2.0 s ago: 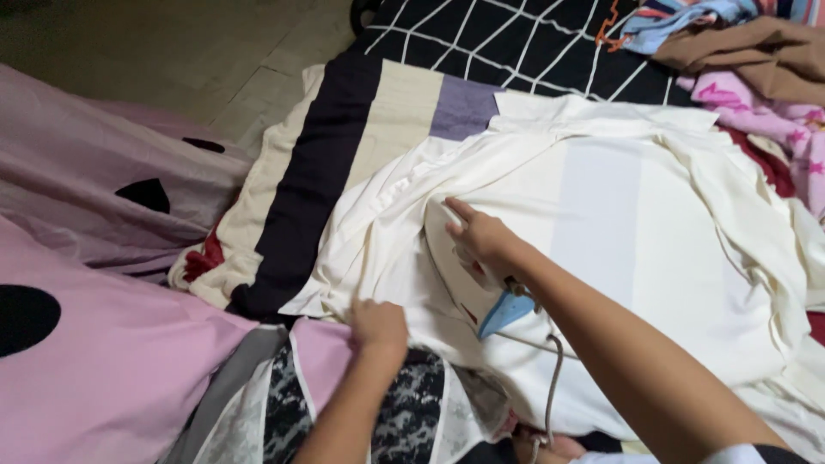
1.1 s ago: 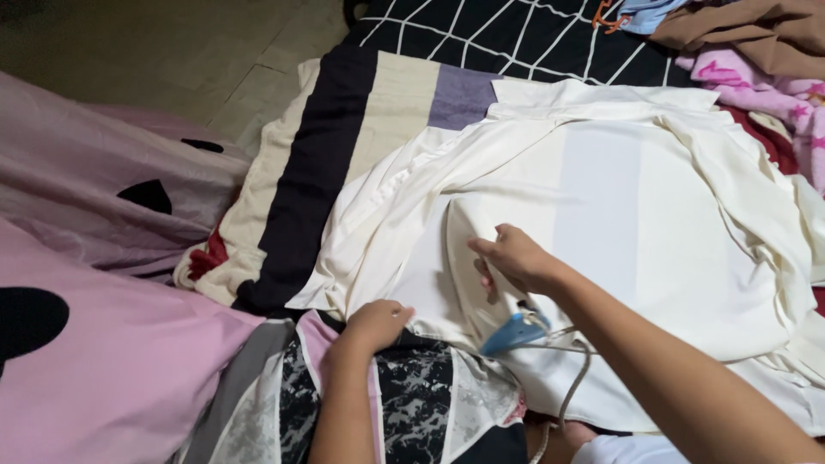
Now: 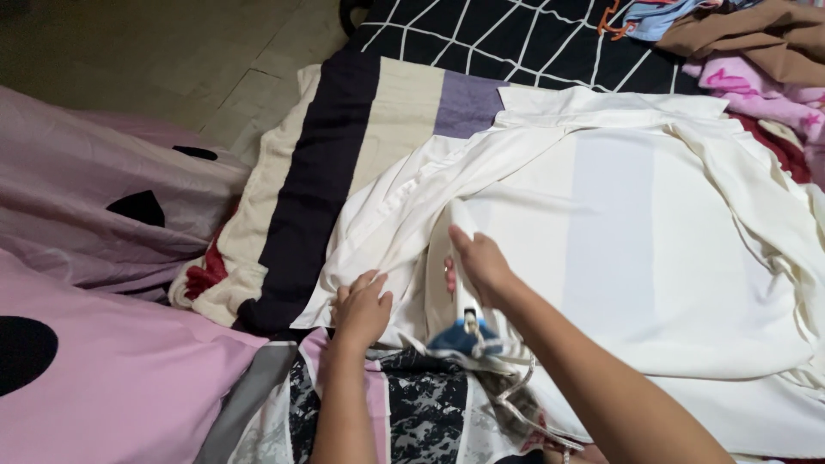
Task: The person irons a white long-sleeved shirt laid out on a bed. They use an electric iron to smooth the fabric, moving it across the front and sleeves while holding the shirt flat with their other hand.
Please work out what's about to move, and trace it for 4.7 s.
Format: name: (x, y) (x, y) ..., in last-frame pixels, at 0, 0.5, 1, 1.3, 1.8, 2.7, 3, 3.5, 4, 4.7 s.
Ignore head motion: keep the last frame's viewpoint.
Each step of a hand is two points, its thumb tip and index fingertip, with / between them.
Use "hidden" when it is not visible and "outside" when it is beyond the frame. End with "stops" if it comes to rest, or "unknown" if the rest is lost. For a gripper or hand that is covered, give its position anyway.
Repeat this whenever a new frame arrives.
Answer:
white and blue electric iron: (459, 281) (452, 269) (447, 266) (450, 285) (451, 284) (446, 290) (454, 275) (470, 275) (473, 273) (456, 294)
left hand: (390, 294)/(388, 278) (385, 277)/(375, 251) (384, 277)/(375, 251) (384, 277)/(367, 251) (417, 216)/(415, 199) (336, 261)/(338, 260) (364, 273)/(364, 267) (371, 263)/(371, 258) stops
right hand: (453, 226)/(450, 243) (453, 212)/(450, 233) (454, 212)/(449, 233) (450, 235)/(447, 253) (448, 230)/(449, 252) (445, 244)/(447, 260) (456, 223)/(458, 237) (474, 221)/(473, 239) (476, 218)/(471, 236) (455, 247)/(454, 260)

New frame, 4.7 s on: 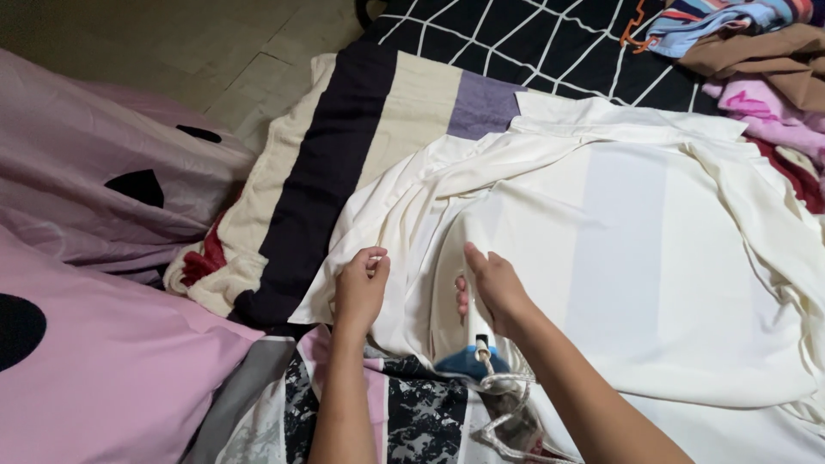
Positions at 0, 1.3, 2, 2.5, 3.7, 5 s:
white and blue electric iron: (467, 296) (465, 285) (450, 299) (477, 298) (455, 270) (501, 310)
right hand: (470, 249)/(466, 263) (468, 231)/(461, 250) (465, 247)/(454, 268) (485, 246)/(473, 270) (469, 210)/(454, 235) (517, 257)/(502, 277)

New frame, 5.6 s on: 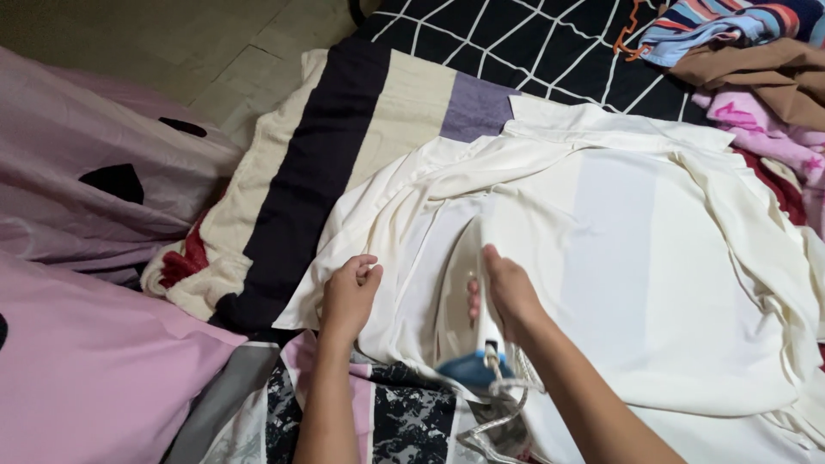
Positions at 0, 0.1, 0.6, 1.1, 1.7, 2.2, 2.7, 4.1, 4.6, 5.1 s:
white and blue electric iron: (473, 303) (469, 278) (440, 269) (488, 278) (507, 312) (500, 304) (505, 301) (529, 291) (528, 237) (679, 269)
left hand: (380, 269)/(374, 260) (378, 269)/(373, 261) (380, 268)/(373, 259) (378, 269)/(373, 261) (516, 194)/(528, 195) (515, 150)/(522, 137) (485, 165)/(501, 156) (429, 314)/(415, 287) (427, 321)/(411, 299) (438, 314)/(427, 310)
right hand: (490, 245)/(474, 268) (490, 222)/(474, 246) (460, 212)/(446, 231) (513, 219)/(496, 239) (513, 266)/(500, 287) (495, 294)/(487, 304) (503, 280)/(492, 298) (537, 236)/(525, 254) (543, 180)/(529, 201) (728, 231)/(697, 271)

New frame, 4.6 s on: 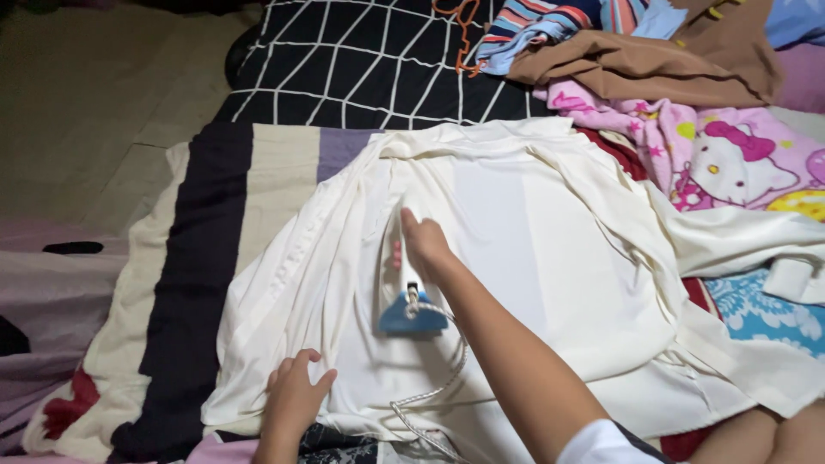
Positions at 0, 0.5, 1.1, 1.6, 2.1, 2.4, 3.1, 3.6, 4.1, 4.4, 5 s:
white and blue electric iron: (409, 264) (519, 269) (655, 150) (584, 258) (570, 323) (558, 314) (579, 317) (645, 339) (646, 349) (632, 308) (627, 307)
white long-sleeved shirt: (470, 271) (470, 271) (475, 281) (474, 282) (464, 281) (452, 282) (466, 279) (485, 288) (476, 276) (473, 287) (472, 285)
left hand: (334, 375)/(315, 357) (334, 369)/(326, 367) (659, 407)/(662, 395) (720, 459)/(693, 427) (699, 383)/(681, 351) (650, 281)/(625, 259) outside (540, 424)/(539, 394) (476, 440)/(478, 442) (471, 440)/(479, 438) (474, 460)/(484, 446)
right hand: (404, 209)/(403, 229) (547, 224)/(534, 267) (720, 81)/(666, 104) (570, 214)/(573, 229) (554, 280)/(553, 293) (547, 289)/(555, 292) (577, 261)/(574, 272) (648, 293)/(643, 304) (655, 303)/(648, 313) (641, 264)/(642, 275) (633, 253)/(629, 273)

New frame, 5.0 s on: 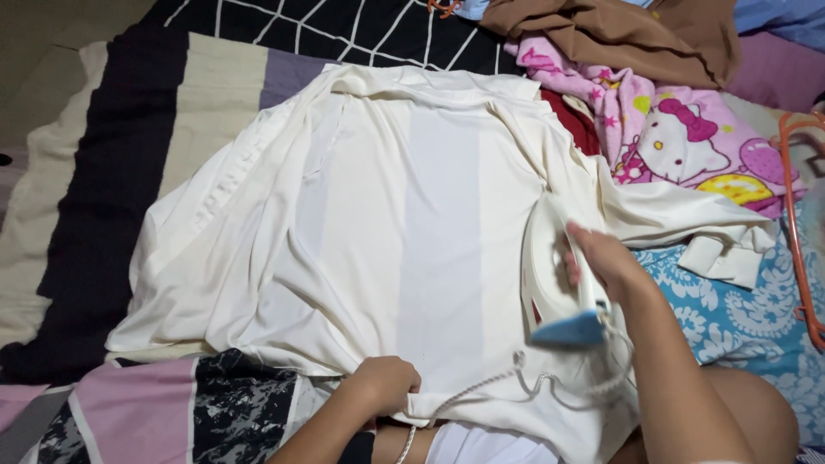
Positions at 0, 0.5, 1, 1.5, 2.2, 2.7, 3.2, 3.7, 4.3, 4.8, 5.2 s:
white and blue electric iron: (558, 273) (560, 307) (545, 245) (546, 232) (554, 272) (555, 283) (553, 275) (548, 254) (549, 261) (536, 261) (440, 249)
white long-sleeved shirt: (419, 242) (420, 244) (417, 244) (420, 247) (422, 245) (427, 225) (424, 239) (421, 243) (414, 251) stops
left hand: (398, 404)/(410, 393) (397, 397)/(408, 392) (394, 396)/(408, 389) (396, 399)/(410, 389) (405, 404)/(408, 398) (406, 382)/(418, 375) (389, 389)/(395, 384) (386, 392)/(391, 393) (417, 436)/(402, 428) (416, 430)/(405, 424) (421, 437)/(402, 431)
right hand: (571, 223)/(565, 242) (574, 257)/(559, 282) (557, 193)/(543, 221) (556, 178)/(543, 203) (571, 224)/(564, 249) (575, 231)/(565, 259) (568, 220)/(561, 253) (564, 198)/(557, 226) (570, 206)/(561, 231) (551, 210)/(548, 229) (451, 190)/(446, 210)

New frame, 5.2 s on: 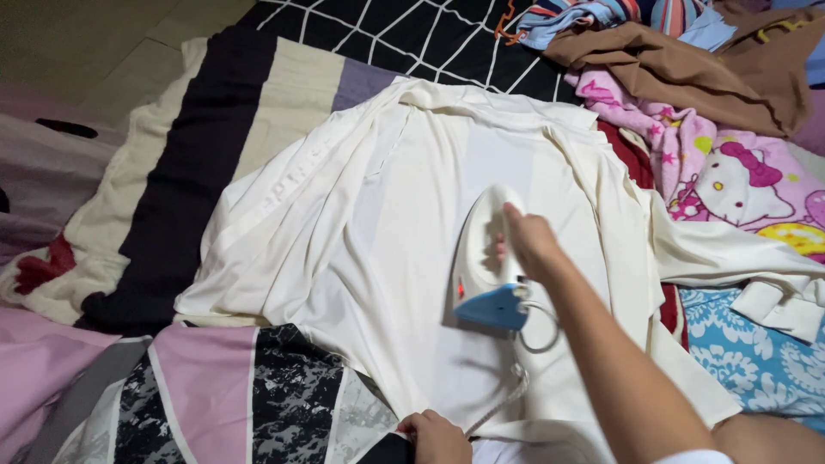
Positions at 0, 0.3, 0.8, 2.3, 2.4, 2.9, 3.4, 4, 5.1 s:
white and blue electric iron: (491, 260) (477, 310) (487, 292) (495, 285) (496, 277) (499, 271) (492, 296) (484, 296) (479, 329)
left hand: (452, 445)/(433, 438) (461, 433)/(429, 420) (464, 457)/(452, 445) (456, 458)/(447, 452) (456, 458)/(446, 452) (457, 463)/(446, 452) (455, 462)/(445, 454) (454, 461)/(446, 454) outside/(446, 450)
right hand: (509, 204)/(500, 224) (496, 264)/(490, 281) (502, 240)/(495, 260) (510, 233)/(503, 255) (513, 227)/(508, 247) (515, 219)/(511, 240) (505, 247)/(500, 268) (490, 244)/(483, 263) (467, 285)/(470, 306)

